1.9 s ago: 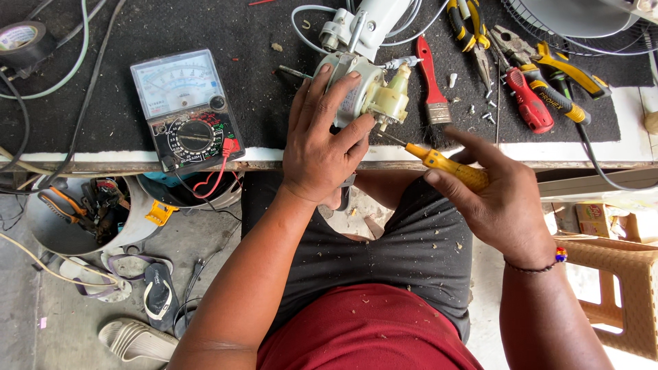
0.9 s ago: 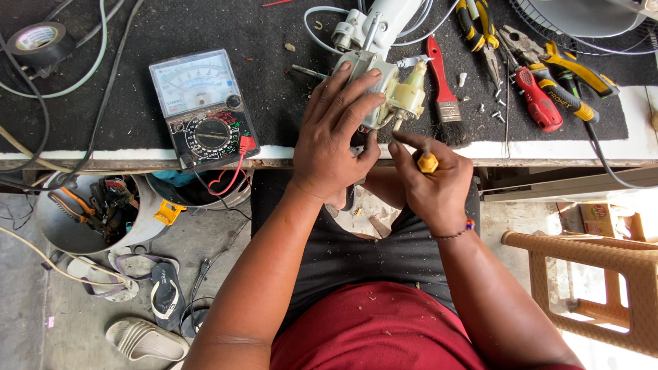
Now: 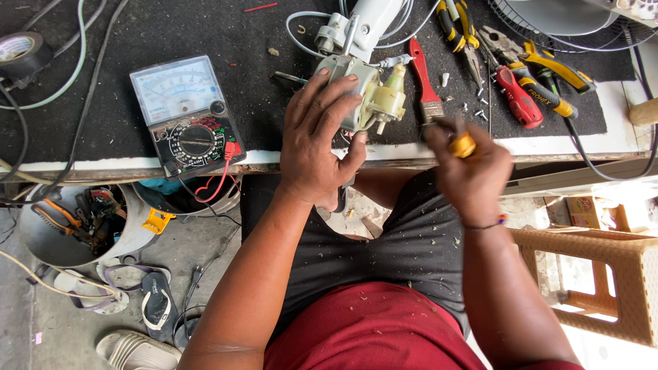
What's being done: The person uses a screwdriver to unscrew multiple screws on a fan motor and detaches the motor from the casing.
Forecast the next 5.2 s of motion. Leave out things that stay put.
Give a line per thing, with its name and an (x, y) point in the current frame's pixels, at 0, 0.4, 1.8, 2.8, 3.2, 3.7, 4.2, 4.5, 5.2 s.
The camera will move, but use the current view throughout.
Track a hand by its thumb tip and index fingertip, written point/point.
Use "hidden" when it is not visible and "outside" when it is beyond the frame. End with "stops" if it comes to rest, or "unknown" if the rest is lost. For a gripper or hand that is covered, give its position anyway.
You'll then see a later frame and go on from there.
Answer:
yellow-handled screwdriver: (459, 142) (532, 88) (467, 71) (480, 64) (450, 165) (428, 180) (414, 187) (401, 187) (398, 189)
grey metal fan motor: (341, 89) (334, 94) (339, 95) (338, 102) (343, 101) (346, 107) (336, 114) (333, 111) (334, 109)
cream plastic gearbox: (387, 100) (377, 109) (377, 109) (375, 118) (375, 121) (363, 138) (352, 148) (350, 145) (349, 143)
left hand: (361, 130)/(359, 100) (375, 136)/(354, 83) (375, 134)/(352, 87) (381, 147)/(345, 96) (398, 136)/(335, 44) (381, 149)/(357, 90) (371, 163)/(336, 97) stops
right hand: (430, 129)/(440, 120) (497, 93)/(505, 85) (452, 83)/(465, 87) (449, 83)/(465, 77) (438, 181)/(439, 170) (433, 203)/(433, 175) (422, 211)/(417, 177) (409, 212)/(404, 178) (404, 214)/(401, 180)

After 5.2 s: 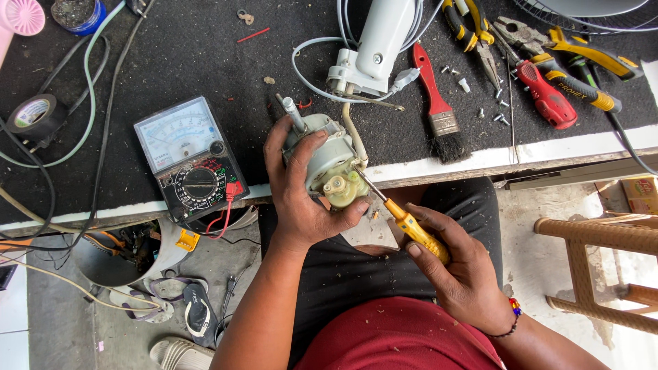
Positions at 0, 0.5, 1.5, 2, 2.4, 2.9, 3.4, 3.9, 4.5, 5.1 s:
yellow-handled screwdriver: (405, 220) (402, 224) (413, 207) (432, 195) (432, 194) (439, 187) (436, 187) (436, 190) (435, 189) (440, 188)
cream plastic gearbox: (342, 187) (342, 186) (353, 180) (359, 175) stops
left hand: (366, 202)/(323, 136) (366, 202)/(322, 135) (378, 188)/(336, 132) (387, 188)/(331, 131) (393, 188)/(329, 132) stops
right hand: (412, 249)/(409, 210) (411, 252)/(402, 214) (420, 230)/(417, 192) (437, 212)/(442, 188) (441, 211)/(440, 179) (441, 202)/(461, 190) (444, 208)/(445, 184) (448, 207)/(443, 184) (456, 195)/(444, 212) (449, 207)/(450, 178)

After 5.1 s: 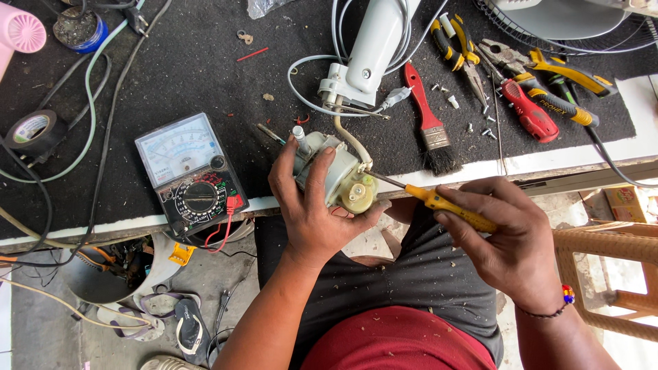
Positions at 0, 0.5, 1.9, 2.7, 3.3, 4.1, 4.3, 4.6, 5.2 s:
yellow-handled screwdriver: (434, 199) (433, 199) (433, 203) (398, 157) (410, 150) (405, 159) (401, 161) (400, 167) (407, 185)
right hand: (443, 218)/(442, 190) (442, 218)/(439, 199) (433, 217)/(438, 193) (369, 171)/(363, 160) (380, 163)/(378, 156) (379, 177)/(372, 159) (377, 180)/(373, 165) (377, 174)/(376, 156) (382, 177)/(385, 169)

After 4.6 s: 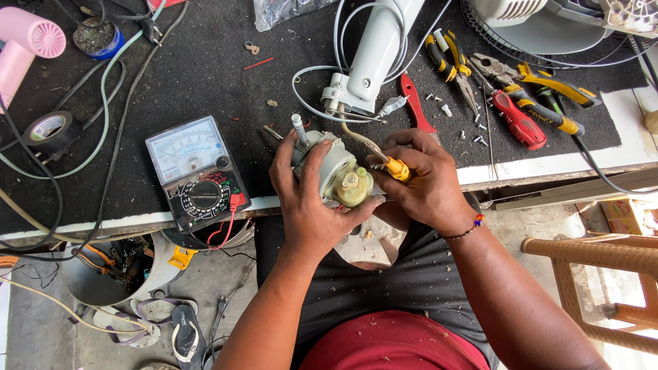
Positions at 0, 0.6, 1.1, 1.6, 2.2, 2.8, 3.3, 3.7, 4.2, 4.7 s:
yellow-handled screwdriver: (395, 168) (401, 184) (391, 185) (398, 176) (394, 165) (392, 166) (465, 103) (449, 94) (393, 167) (392, 197)
left hand: (381, 197)/(326, 144) (381, 195)/(327, 144) (382, 195)/(327, 144) (381, 196)/(326, 144) (382, 197)/(326, 144) (381, 198)/(326, 145) (382, 197)/(327, 145) (383, 198)/(328, 146) (365, 211)/(317, 148) (353, 198)/(319, 147)
right hand: (373, 174)/(372, 157) (378, 177)/(381, 169) (379, 177)/(380, 167) (376, 182)/(383, 168) (381, 176)/(387, 161) (384, 176)/(389, 161) (452, 116)/(468, 115) (444, 106)/(450, 99) (375, 182)/(372, 150) (350, 229)/(372, 162)

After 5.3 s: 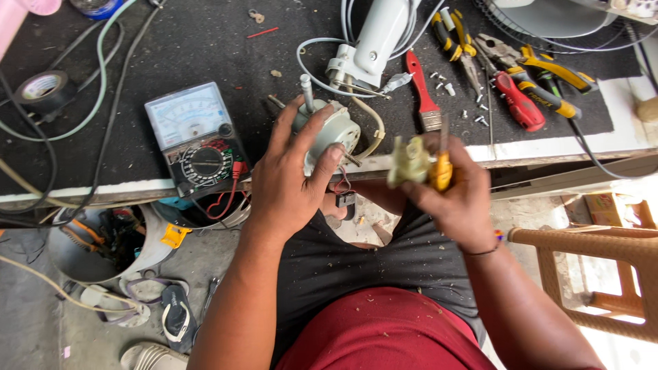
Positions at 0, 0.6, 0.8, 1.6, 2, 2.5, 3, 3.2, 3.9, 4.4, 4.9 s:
yellow-handled screwdriver: (442, 166) (506, 47) (497, 80) (470, 193) (444, 120) (392, 147) (402, 96) (399, 92) (389, 160) (408, 170) (397, 174)
grey metal fan motor: (327, 132) (325, 137) (321, 140) (322, 138) (316, 122) (309, 134) (309, 138) (312, 138) (340, 151) (328, 147) (330, 141)
cream plastic gearbox: (410, 163) (485, 55) (491, 55) stops
small black capacitor with wires: (347, 199) (347, 200) (344, 200) (342, 193) (360, 159) (363, 168) hidden hidden hidden hidden hidden
left hand: (338, 148)/(331, 108) (329, 168)/(325, 115) (325, 170)/(318, 117) (337, 155)/(295, 116) (338, 150)/(274, 115) (328, 155)/(273, 127) (313, 174)/(270, 136) (335, 170)/(274, 138) (332, 213)/(305, 157) (347, 164)/(317, 107) (351, 155)/(336, 108)
right hand: (405, 184)/(418, 146) (495, 61)/(502, 28) (466, 94)/(488, 91) (448, 204)/(444, 190) (411, 132)/(414, 106) (357, 168)/(380, 161) (395, 118)/(408, 93) (387, 116)/(392, 91) (367, 170)/(373, 152) (405, 190)/(398, 158) (400, 192)/(389, 165)

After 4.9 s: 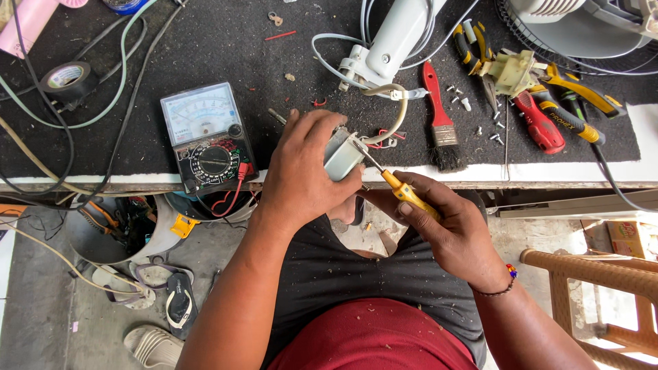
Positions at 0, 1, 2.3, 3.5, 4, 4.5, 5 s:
yellow-handled screwdriver: (402, 190) (401, 185) (409, 173) (425, 151) (427, 151) (430, 157) (433, 153)
grey metal fan motor: (335, 152) (332, 150) (339, 151) (344, 138) (349, 147) stops
left hand: (356, 167)/(344, 119) (354, 164)/(342, 111) (362, 169)/(352, 127) (354, 184)/(346, 101) (371, 150)/(355, 111) (342, 114)/(352, 104) (343, 113)/(351, 106)
right hand: (403, 209)/(394, 180) (414, 191)/(384, 179) (406, 177)/(400, 155) (432, 163)/(437, 146) (438, 159)/(443, 145) (455, 155)/(437, 163) (438, 168)/(449, 149)

